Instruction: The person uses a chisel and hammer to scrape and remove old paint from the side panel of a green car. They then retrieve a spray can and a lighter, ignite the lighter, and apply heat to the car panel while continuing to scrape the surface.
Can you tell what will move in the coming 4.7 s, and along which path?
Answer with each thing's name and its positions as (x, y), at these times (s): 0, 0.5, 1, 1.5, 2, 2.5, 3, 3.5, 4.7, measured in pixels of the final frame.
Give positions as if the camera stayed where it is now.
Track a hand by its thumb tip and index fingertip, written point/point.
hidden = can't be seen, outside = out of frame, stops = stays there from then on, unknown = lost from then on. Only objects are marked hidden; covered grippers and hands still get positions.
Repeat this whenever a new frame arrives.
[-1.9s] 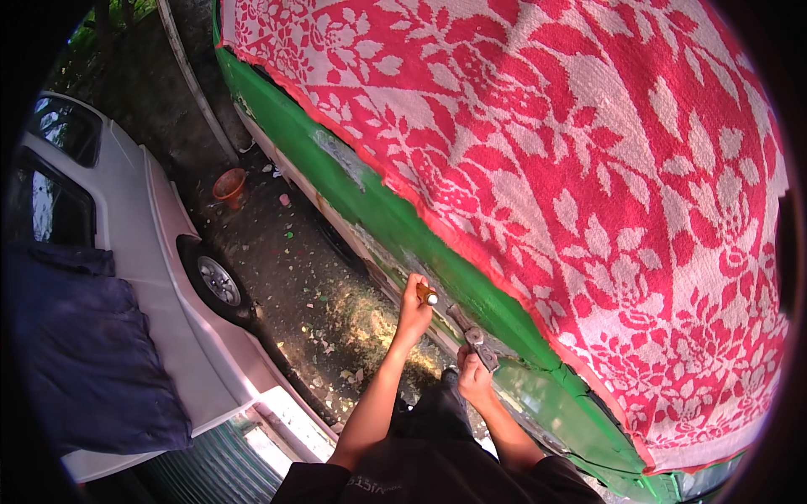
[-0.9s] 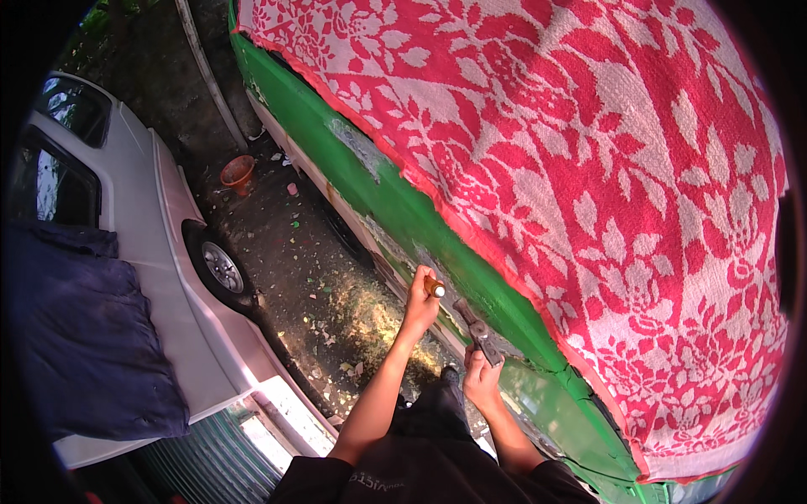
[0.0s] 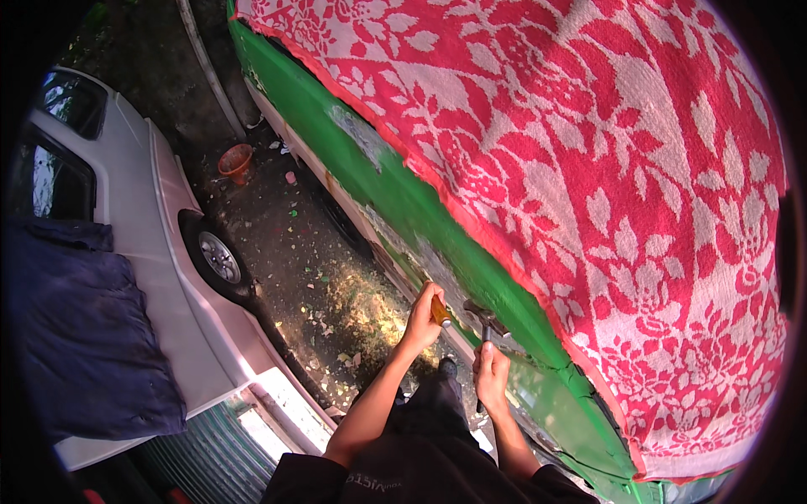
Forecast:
metal body hammer: (487, 323) (482, 316) (481, 318) (480, 320) (481, 327) (471, 345) (470, 345) (479, 344) (462, 338)

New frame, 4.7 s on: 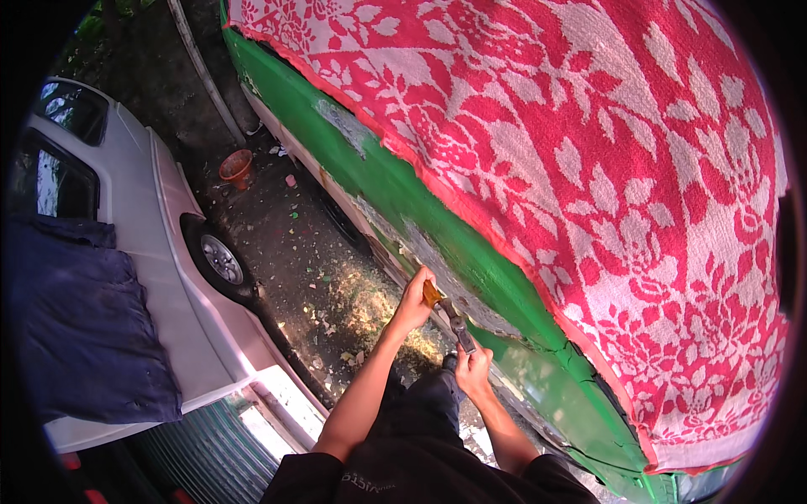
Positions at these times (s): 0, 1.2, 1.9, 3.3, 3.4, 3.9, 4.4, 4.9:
metal body hammer: (458, 325) (475, 337) (475, 343) (459, 340) (462, 343) (463, 346) (446, 335) (466, 354)
right hand: (460, 348)/(458, 352) (468, 353)/(460, 364) (467, 358)/(460, 366) (453, 360)/(455, 362) (453, 361)/(454, 361) (456, 364)/(457, 365) (451, 355)/(452, 356) (454, 362)/(454, 361)

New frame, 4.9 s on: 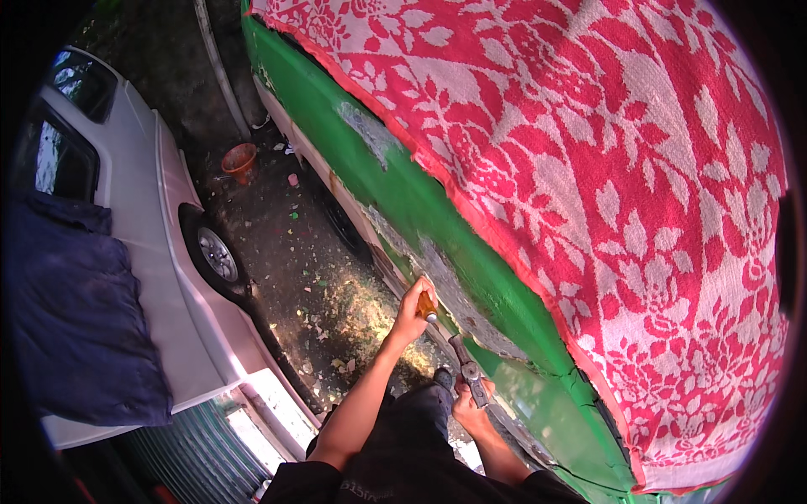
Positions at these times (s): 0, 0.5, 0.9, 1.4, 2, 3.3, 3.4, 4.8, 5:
chisel with amber handle: (426, 306) (441, 312) (435, 309) (430, 306) (436, 307) (442, 306) (442, 305) (443, 298) (443, 296)
metal body hammer: (470, 372) (470, 356) (459, 356) (450, 349) (458, 354) (475, 352) (482, 359) (487, 344) (489, 355)
right hand: (458, 379)/(458, 378) (458, 375)/(458, 375) (457, 376)/(457, 376) (458, 369)/(458, 367) (460, 373)/(459, 370) (463, 365)/(460, 371) (465, 368)/(461, 372) (471, 354)/(464, 364) (467, 358)/(462, 364)

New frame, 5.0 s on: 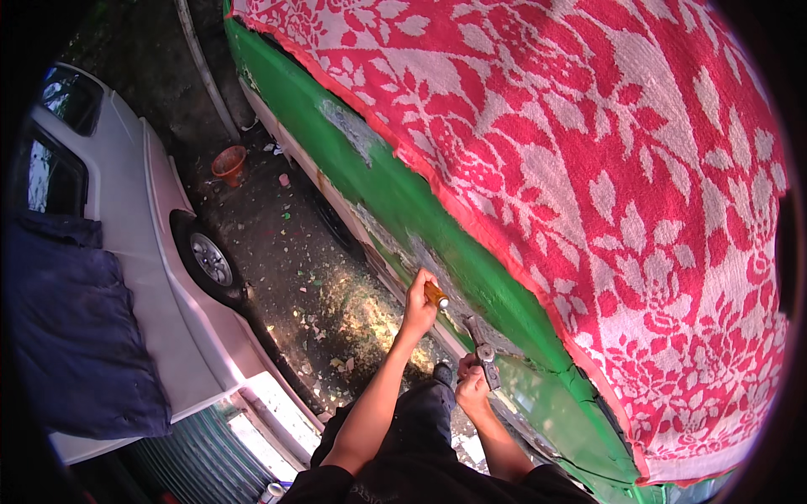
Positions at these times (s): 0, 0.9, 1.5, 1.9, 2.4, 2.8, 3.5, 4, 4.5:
metal body hammer: (484, 353) (460, 314) (461, 314) (486, 330) (466, 329) (446, 321) stops
left hand: (435, 294)/(434, 285) (430, 294)/(432, 281) (429, 291)/(430, 278) (431, 290)/(431, 278) (432, 290)/(429, 282) (432, 295)/(429, 283) (426, 303)/(433, 286) (425, 302)/(430, 288) (419, 305)/(427, 288)
right hand: (462, 357)/(457, 363) (458, 336)/(458, 356) (460, 336)/(458, 353) (467, 338)/(459, 353) (459, 349)/(454, 354) (450, 347)/(447, 353) (454, 341)/(450, 352) stops

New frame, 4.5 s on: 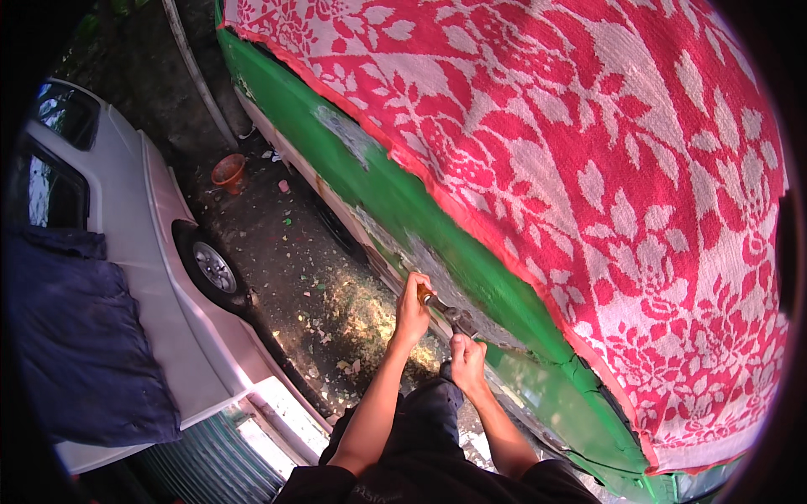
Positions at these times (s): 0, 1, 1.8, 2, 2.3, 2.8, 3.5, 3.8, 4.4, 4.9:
chisel with amber handle: (424, 292) (376, 311) (414, 314) (424, 312) (426, 314) (423, 311) (430, 308) (433, 308) (444, 303) (439, 310)
metal body hammer: (453, 316) (461, 328) (450, 335) (464, 336) (470, 344) (467, 355) (468, 365) (478, 365) (482, 353) (487, 359)
left hand: (422, 304)/(428, 287) (396, 302)/(381, 309) (429, 310)/(420, 308) (436, 308)/(426, 305) (437, 309)/(430, 306) (433, 305)/(426, 304) (438, 301)/(434, 299) (441, 305)/(437, 301) (446, 301)/(443, 295) (445, 308)/(441, 300)
right hand: (454, 335)/(457, 352) (460, 348)/(451, 367) (451, 352)/(445, 356) (459, 351)/(450, 361) (467, 361)/(458, 371) (462, 370)/(455, 376) (455, 377)/(454, 370) (458, 375)/(456, 375) (470, 366)/(463, 365) (470, 366)/(464, 373)

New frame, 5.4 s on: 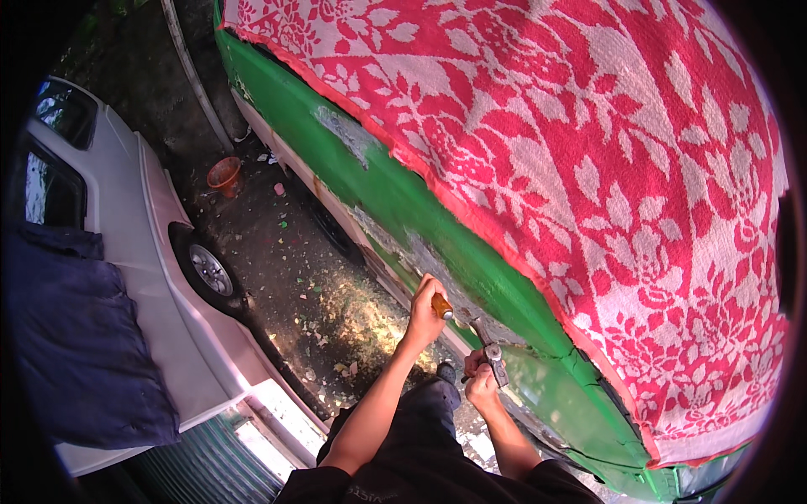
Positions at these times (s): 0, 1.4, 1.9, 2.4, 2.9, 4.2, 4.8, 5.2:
chisel with amber handle: (441, 306) (438, 305) (434, 303) (426, 296) (436, 301) (444, 301) (442, 300) (426, 303)
metal body hammer: (492, 353) (487, 346) (479, 350) (477, 338) (471, 347) (488, 357) (502, 354) (478, 339)

